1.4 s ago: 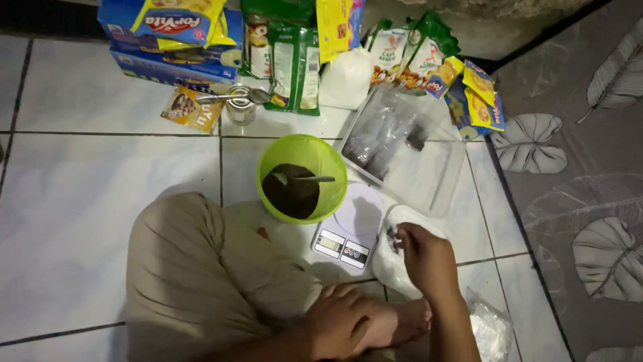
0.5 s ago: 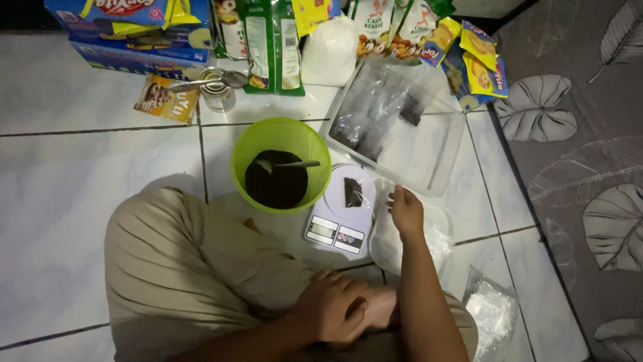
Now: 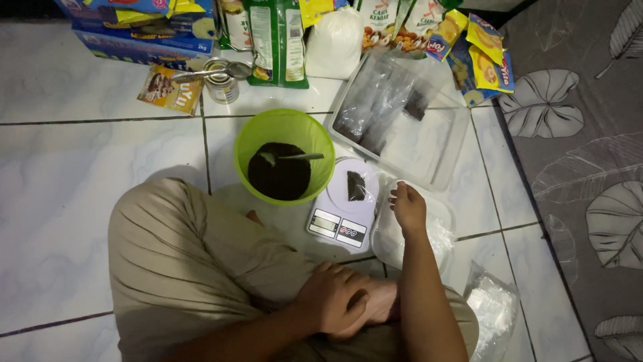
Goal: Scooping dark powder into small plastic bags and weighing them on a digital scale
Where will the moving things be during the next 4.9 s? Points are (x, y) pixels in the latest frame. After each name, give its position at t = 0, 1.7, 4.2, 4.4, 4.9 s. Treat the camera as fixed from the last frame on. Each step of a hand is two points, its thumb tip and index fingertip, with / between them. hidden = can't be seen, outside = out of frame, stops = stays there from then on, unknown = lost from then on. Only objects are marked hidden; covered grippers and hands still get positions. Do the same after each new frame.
small clear bag of dark powder: (359, 186) (361, 187) (414, 103) stops
small clear plastic bag: hidden hidden (406, 210) (407, 213) (422, 236)
left hand: (365, 300)/(368, 282) (365, 297)/(367, 281) (372, 288)/(363, 282) (362, 302)/(369, 277) (359, 300)/(363, 287)
right hand: (402, 183)/(395, 186) (383, 191)/(386, 186) (408, 209)/(418, 210) (401, 217)/(413, 224) (428, 225)/(436, 222)

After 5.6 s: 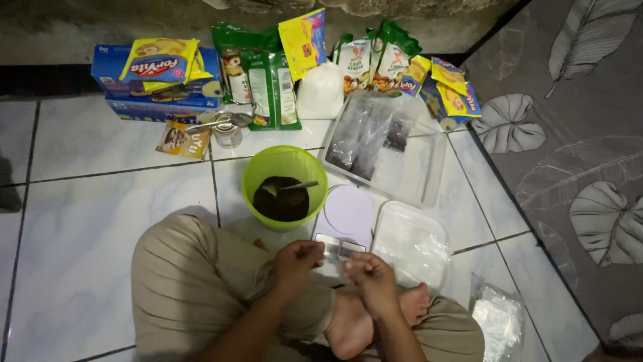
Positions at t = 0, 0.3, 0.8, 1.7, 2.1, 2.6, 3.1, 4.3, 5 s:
small clear plastic bag: (334, 261) (331, 265) (340, 272) (341, 265) (341, 262) (343, 263) (339, 258) (223, 202) (229, 191)
left hand: (322, 248)/(321, 248) (320, 246)/(319, 243) (340, 273)/(336, 252) (339, 265)/(331, 257) (340, 266)/(334, 256) (335, 262)/(328, 246) (334, 260)/(324, 243) (215, 190)/(211, 187) (223, 185)/(219, 180)
right hand: (348, 267)/(352, 259) (343, 269)/(341, 263) (344, 263)/(345, 261) (350, 257)/(351, 254) (350, 262)/(347, 262) (356, 256)/(349, 256) (357, 254)/(347, 253) (287, 195)/(289, 196) (287, 205)/(290, 205)

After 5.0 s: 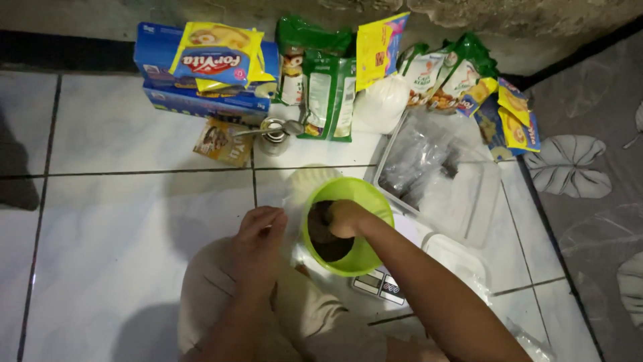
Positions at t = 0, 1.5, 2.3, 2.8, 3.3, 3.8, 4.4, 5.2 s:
small clear plastic bag: (289, 223) (340, 235) (312, 228) (315, 229) (327, 231) (335, 233) (309, 228) (382, 301)
metal scooping spoon: (330, 218) (377, 223) (359, 213) (328, 215) (352, 216) (393, 214) (381, 197) (345, 225)
left hand: (284, 215)/(279, 209) (331, 233)/(334, 225) (296, 228)/(297, 225) (301, 228)/(302, 223) (309, 231)/(309, 225) (322, 228)/(322, 222) (290, 224)/(291, 220) (397, 288)/(397, 276)
right hand: (331, 226)/(332, 224) (397, 225)/(398, 229) (377, 222)/(372, 219) (329, 231)/(331, 225) (357, 221)/(355, 218) (401, 220)/(395, 216) (399, 206)/(394, 214) (413, 291)/(382, 256)

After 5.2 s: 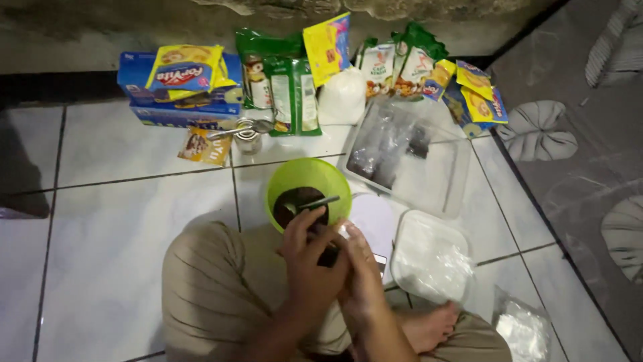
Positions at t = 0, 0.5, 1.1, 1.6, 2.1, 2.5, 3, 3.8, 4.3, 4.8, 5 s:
small clear plastic bag: (330, 251) (372, 278) (391, 241) (371, 221) (373, 219) (373, 219) (373, 219) (373, 219) (394, 214) (289, 241) (249, 229)
left hand: (342, 239)/(337, 226) (349, 263)/(360, 255) (370, 310)/(375, 307) (377, 311)/(371, 309) (377, 317)/(368, 312) (378, 315)/(368, 312) (379, 315)/(368, 311) (375, 315)/(367, 310) (374, 287)/(375, 295) (272, 230)/(297, 228) (233, 218)/(252, 217)
right hand: (360, 242)/(337, 220) (403, 255)/(371, 254) (405, 231)/(396, 230) (392, 203)/(387, 200) (445, 215)/(437, 211) (448, 222)/(442, 219) (446, 223)/(439, 219) (384, 207)/(389, 204) (398, 214)/(394, 214) (309, 250)/(309, 243) (311, 200)/(310, 197)

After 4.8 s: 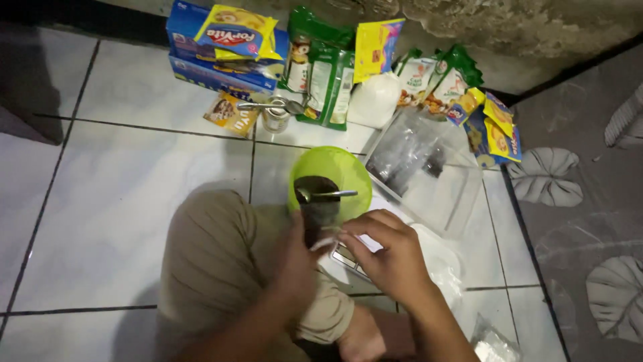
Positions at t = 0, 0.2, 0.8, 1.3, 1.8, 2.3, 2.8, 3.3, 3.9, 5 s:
small clear plastic bag: (318, 223) (270, 205) (279, 196) (276, 191) (276, 190) (282, 192) (280, 190) (272, 194) (351, 273) (379, 219)
metal scooping spoon: (328, 194) (327, 196) (322, 200) (326, 199) (320, 198) (365, 193) (325, 183) (333, 184) (325, 190) (325, 190)
left hand: (294, 211)/(317, 214) (256, 191)/(273, 194) (260, 185)/(270, 188) (256, 182)/(265, 184) (256, 179)/(264, 184) (260, 184)/(267, 185) (257, 181)/(265, 180) (258, 176)/(266, 174) (323, 262)/(332, 262) (374, 327)/(374, 319)
right hand: (341, 235)/(342, 229) (341, 189)/(340, 186) (328, 197)/(332, 200) (330, 198)/(333, 199) (324, 196)/(326, 193) (372, 194)/(369, 189) (341, 187)/(339, 190) (350, 186)/(343, 186) (381, 285)/(380, 269) (409, 222)/(408, 221)

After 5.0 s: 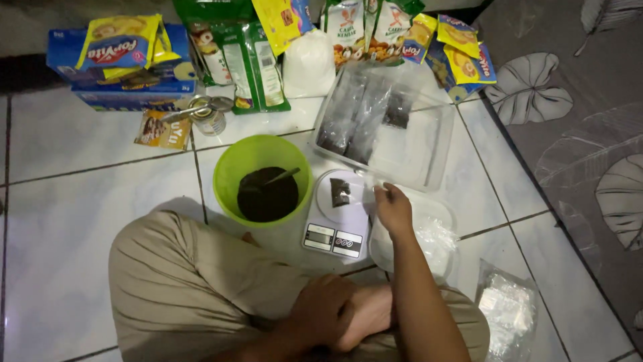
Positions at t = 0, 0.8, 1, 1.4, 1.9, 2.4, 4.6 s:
small clear plastic bag: (347, 192) (347, 192) (347, 192) (347, 192) (348, 191) (347, 192) (398, 122)
right hand: (378, 187)/(382, 185) (387, 187)/(389, 184) (387, 188)/(389, 184) (386, 188)/(387, 185) (373, 193)/(373, 193) (367, 197)/(370, 206) (390, 135)/(403, 135)

